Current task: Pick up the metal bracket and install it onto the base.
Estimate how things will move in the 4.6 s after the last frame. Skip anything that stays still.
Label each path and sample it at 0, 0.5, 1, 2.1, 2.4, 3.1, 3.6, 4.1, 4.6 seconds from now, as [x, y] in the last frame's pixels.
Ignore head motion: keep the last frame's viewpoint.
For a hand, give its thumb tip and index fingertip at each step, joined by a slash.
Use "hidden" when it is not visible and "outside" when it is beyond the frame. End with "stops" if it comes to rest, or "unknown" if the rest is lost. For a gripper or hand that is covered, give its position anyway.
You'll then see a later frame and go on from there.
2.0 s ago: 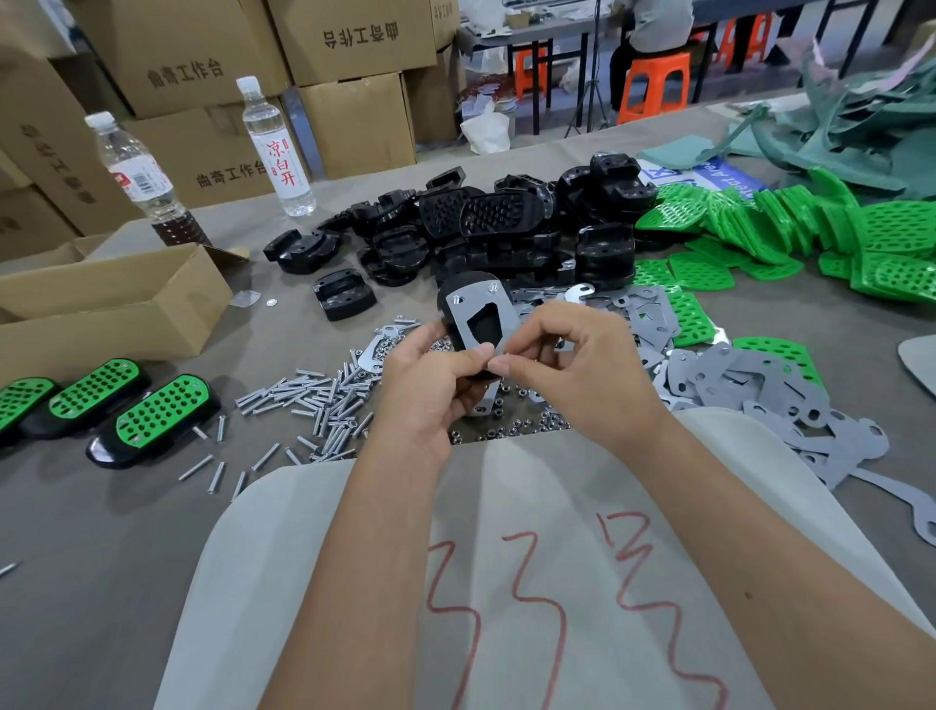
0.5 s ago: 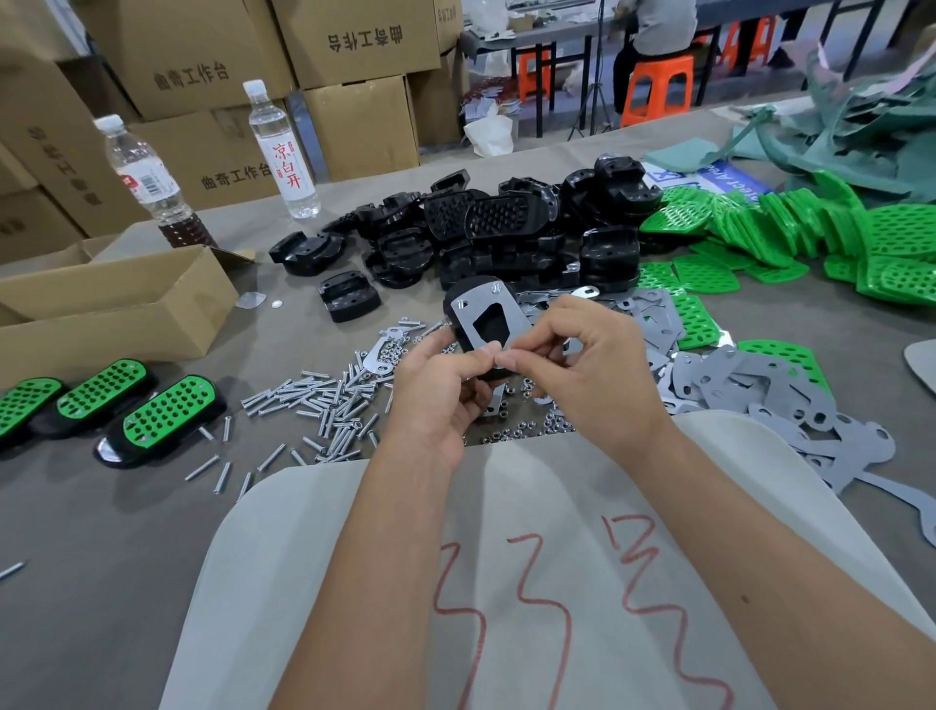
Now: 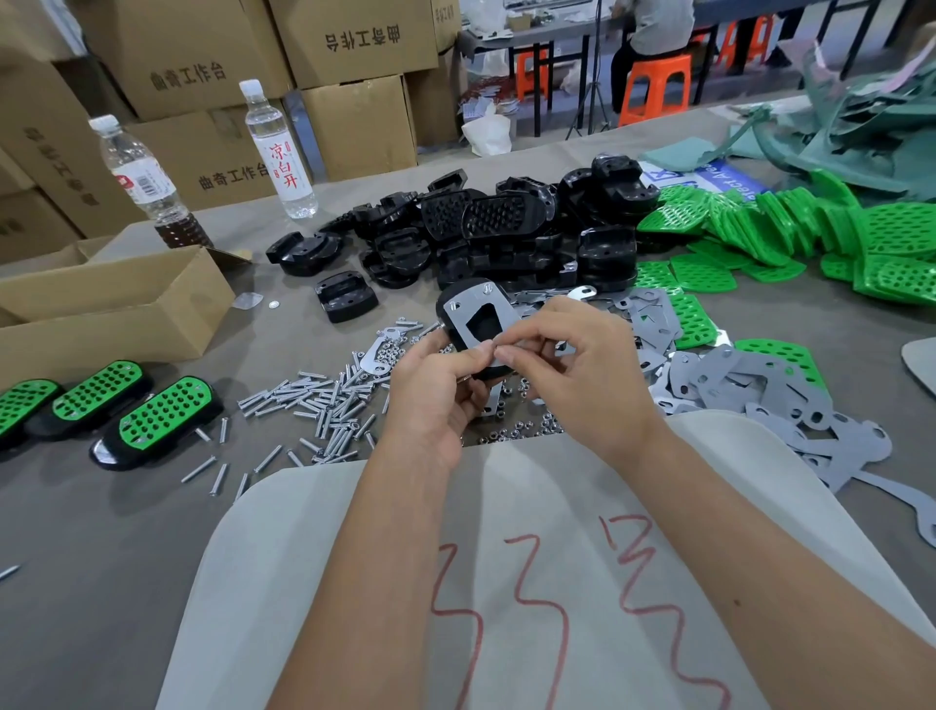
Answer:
black base with metal bracket: [480, 322] [479, 323] [467, 324] [467, 333] [477, 335] [471, 334] [468, 331] [521, 316] [569, 307]
left hand: [495, 356]/[486, 324] [492, 361]/[485, 324] [486, 350]/[473, 327] [478, 338]/[458, 344] [490, 344]/[471, 348] [494, 346]/[468, 348] [486, 334]/[462, 348] [513, 322]/[510, 318] [532, 425]/[527, 416]
right hand: [501, 349]/[501, 346] [497, 346]/[513, 348] [499, 344]/[501, 361] [506, 351]/[516, 360] [512, 340]/[536, 370] [511, 340]/[531, 360] [512, 337]/[533, 357] [546, 293]/[523, 325] [587, 288]/[567, 321]

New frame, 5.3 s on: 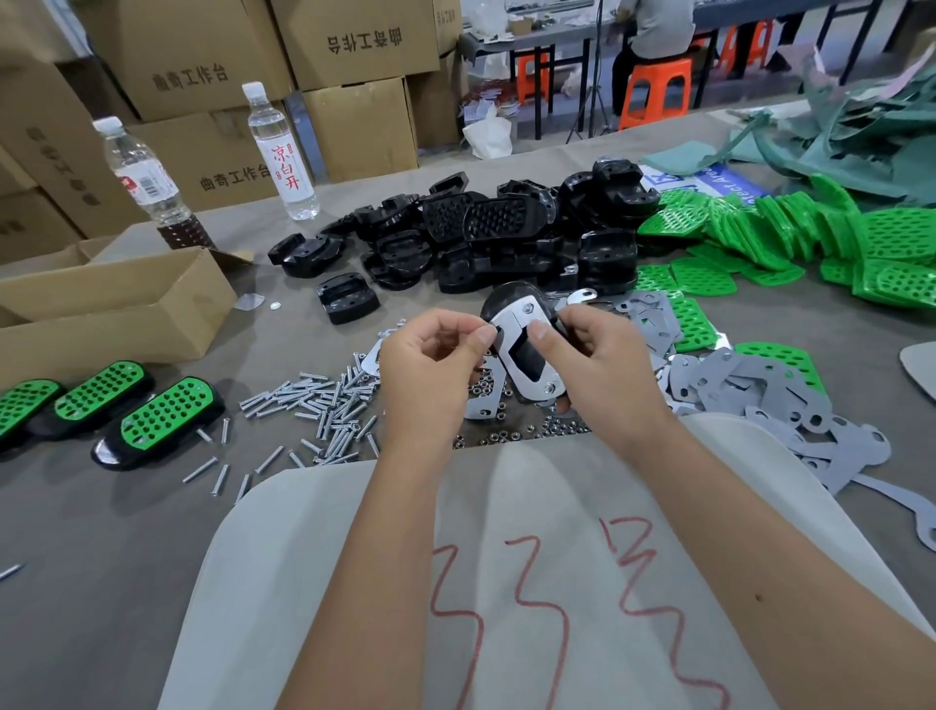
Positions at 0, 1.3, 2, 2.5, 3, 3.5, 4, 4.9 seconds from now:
left hand: [490, 332]/[490, 332] [491, 333]/[493, 320] [493, 334]/[495, 320] [494, 328]/[479, 307] [499, 321]/[474, 306] [493, 314]/[488, 327] [504, 315]/[483, 322] [491, 324]/[474, 318]
right hand: [534, 318]/[556, 354] [530, 324]/[545, 363] [537, 318]/[544, 358] [534, 321]/[546, 360] [532, 323]/[531, 359] [531, 323]/[537, 363] stops

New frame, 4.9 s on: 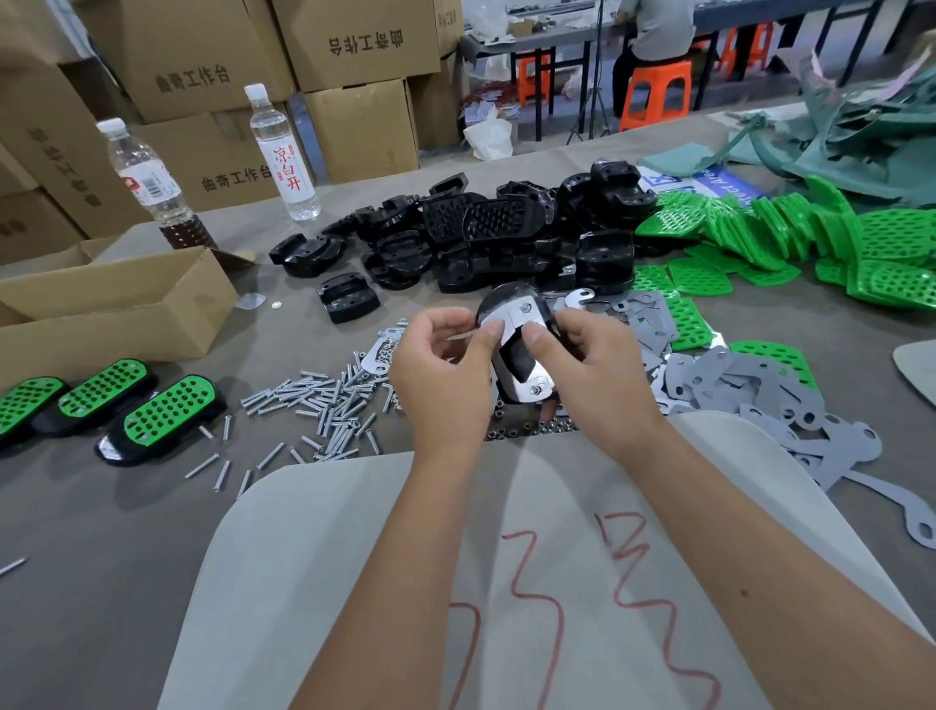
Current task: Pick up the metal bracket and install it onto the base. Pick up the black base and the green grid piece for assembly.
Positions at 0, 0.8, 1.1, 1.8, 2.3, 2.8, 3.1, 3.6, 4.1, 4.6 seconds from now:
black base with metal bracket: [518, 343] [510, 345] [509, 339] [514, 326] [528, 337] [512, 347] [524, 353] [437, 343] [163, 363] [167, 360]
left hand: [489, 323]/[472, 317] [456, 324]/[464, 373] [460, 326]/[461, 354] [466, 318]/[474, 357] [484, 313]/[476, 344] [467, 308]/[459, 345] [487, 313]/[466, 348] [391, 319]/[389, 340] [193, 366]/[178, 371] [308, 334]/[309, 332]
right hand: [532, 324]/[540, 362] [511, 338]/[545, 366] [510, 330]/[549, 365] [514, 325]/[547, 349] [536, 308]/[571, 357] [518, 317]/[538, 364] [527, 313]/[530, 365] [449, 343]/[439, 362] [258, 321]/[263, 315] [343, 336]/[336, 311]

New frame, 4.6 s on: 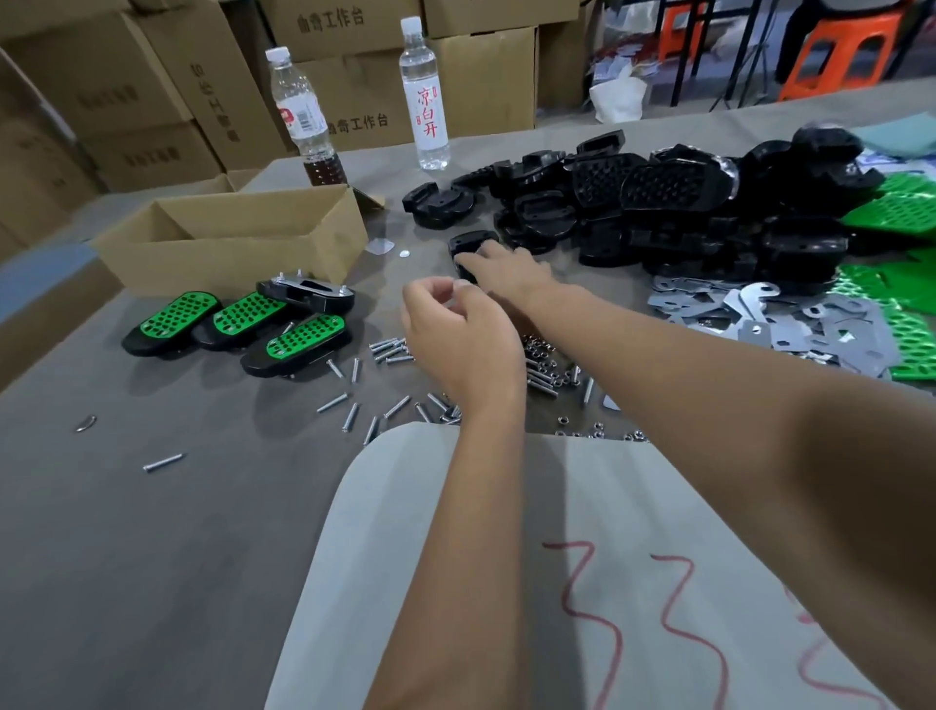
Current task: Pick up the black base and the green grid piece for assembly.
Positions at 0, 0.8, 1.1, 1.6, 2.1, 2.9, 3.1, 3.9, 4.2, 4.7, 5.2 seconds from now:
black plastic base: [475, 253] [741, 302] [787, 325] [660, 334] [656, 343] [675, 345] [674, 346] [679, 346] [668, 345] [682, 341] [683, 341]
green grid piece: [907, 337] [899, 352] [935, 316] [766, 305] [753, 313] [794, 315] [796, 312] [762, 320] [719, 322] [712, 327] [699, 336]
left hand: [454, 290]/[455, 287] [698, 285]/[682, 297] [733, 310]/[726, 309] [628, 311]/[640, 318] [617, 308]/[633, 324] [651, 314]/[659, 314] [651, 317]/[656, 316] [614, 291]/[677, 302] [608, 293]/[677, 298] [609, 300]/[666, 310] [606, 301]/[657, 307]
right hand: [471, 296]/[465, 269] [864, 269]/[901, 306] [927, 280]/outside [759, 308]/[766, 290] [746, 326]/[734, 304] [760, 312]/[757, 303] [758, 311]/[755, 294] [735, 336]/[774, 275] [702, 346]/[744, 308] [715, 331]/[736, 294] [700, 339]/[718, 297]

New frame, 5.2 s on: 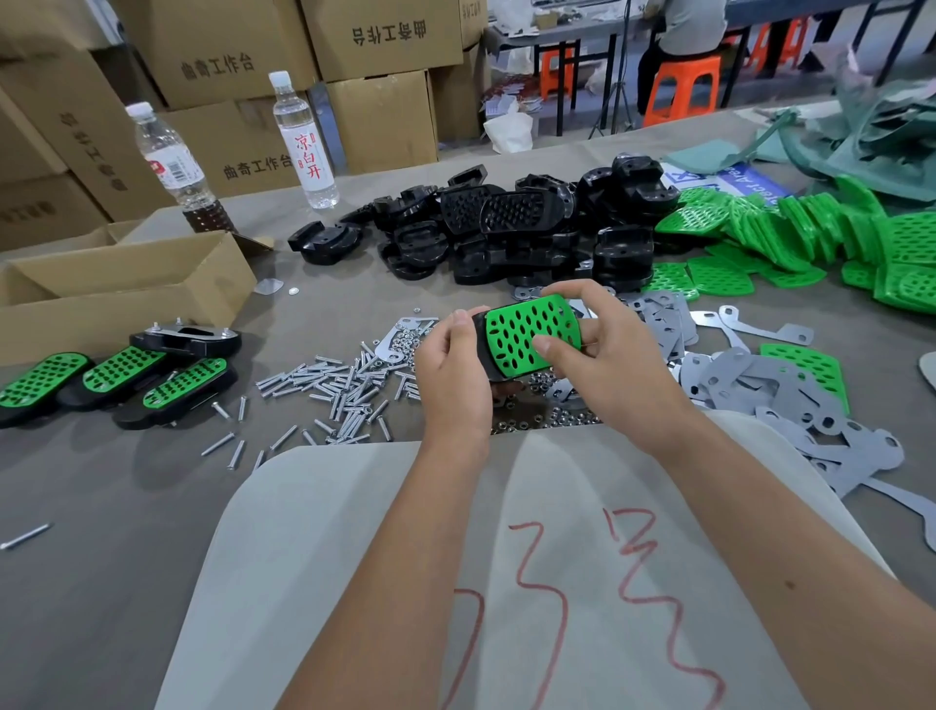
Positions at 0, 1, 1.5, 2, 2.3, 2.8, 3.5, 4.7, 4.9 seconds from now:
black plastic base: [519, 340] [506, 341] [529, 332] [520, 339] [520, 340] [514, 341] [508, 306] [492, 342] [485, 338]
green grid piece: [532, 334] [519, 337] [541, 332] [533, 339] [534, 339] [527, 339] [521, 303] [495, 354] [489, 351]
left hand: [458, 314]/[498, 313] [496, 331]/[493, 318] [529, 332]/[524, 326] [517, 332]/[513, 327] [507, 317]/[507, 322] [502, 318]/[508, 323] [504, 316]/[497, 311] [489, 307]/[500, 312] [485, 290]/[498, 307]
right hand: [535, 336]/[540, 299] [531, 323]/[564, 315] [558, 322]/[561, 318] [558, 319]/[549, 316] [556, 321]/[551, 317] [555, 321]/[546, 316] [546, 323]/[538, 306] [523, 348]/[520, 346] [517, 348]/[512, 341]

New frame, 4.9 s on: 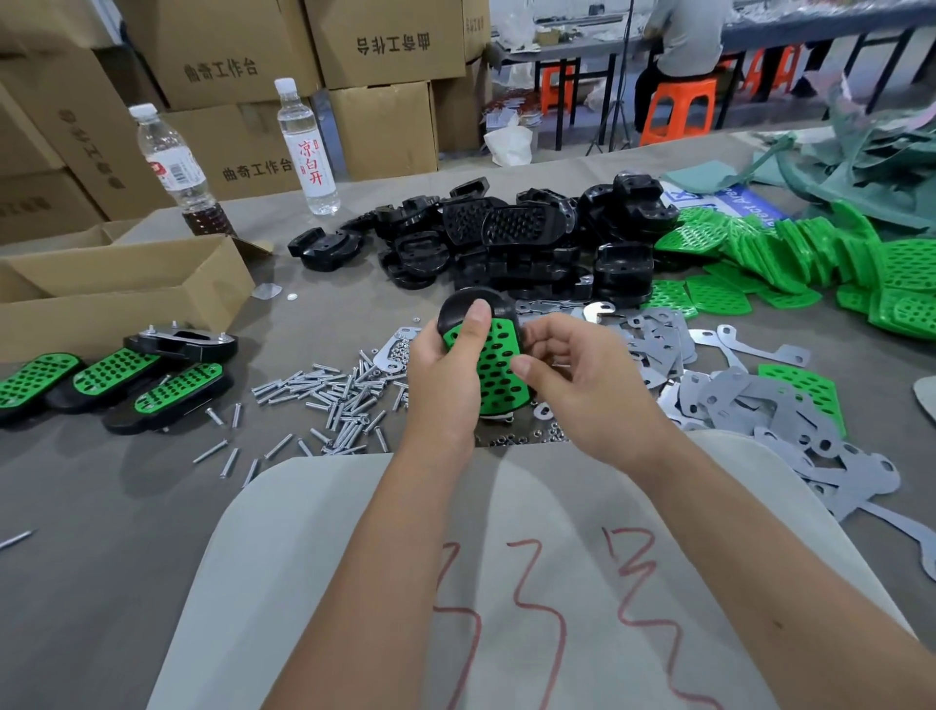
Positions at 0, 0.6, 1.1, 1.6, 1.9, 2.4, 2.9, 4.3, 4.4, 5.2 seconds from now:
black plastic base: [486, 351] [326, 337] [416, 329] [510, 363] [527, 368] [518, 371] [526, 375] [620, 318] [597, 332] [557, 362]
green grid piece: [490, 365] [338, 346] [422, 338] [514, 376] [531, 381] [522, 382] [529, 388] [621, 330] [599, 346] [560, 374]
silver screw: hidden hidden [500, 346] [540, 342] [541, 338] hidden hidden hidden hidden hidden
silver screw: hidden hidden hidden hidden hidden hidden hidden hidden [489, 339] [525, 339]
left hand: [487, 304]/[499, 321] [295, 299]/[298, 323] [415, 310]/[407, 313] [523, 337]/[516, 349] [529, 336]/[530, 362] [514, 334]/[515, 365] [522, 338]/[515, 374] [538, 359]/[537, 367] [501, 342]/[511, 326] [520, 346]/[520, 349]
right hand: [517, 362]/[513, 356] [433, 398]/[416, 397] [493, 352]/[498, 358] [548, 330]/[549, 327] [544, 333]/[552, 344] [542, 334]/[556, 351] [548, 340]/[568, 354] [639, 280]/[614, 303] [620, 288]/[598, 315] [566, 315]/[560, 341]

